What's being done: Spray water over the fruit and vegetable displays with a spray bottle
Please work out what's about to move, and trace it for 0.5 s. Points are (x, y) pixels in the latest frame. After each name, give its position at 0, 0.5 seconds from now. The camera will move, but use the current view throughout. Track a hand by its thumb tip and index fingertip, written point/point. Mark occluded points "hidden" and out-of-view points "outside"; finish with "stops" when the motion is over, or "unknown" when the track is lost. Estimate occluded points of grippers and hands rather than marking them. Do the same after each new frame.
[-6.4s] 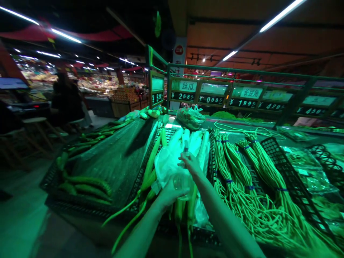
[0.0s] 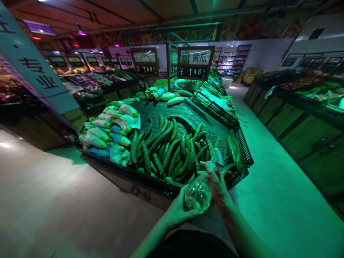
clear spray bottle: (200, 191) (184, 204)
left hand: (201, 215)/(194, 186) (181, 223)/(182, 200)

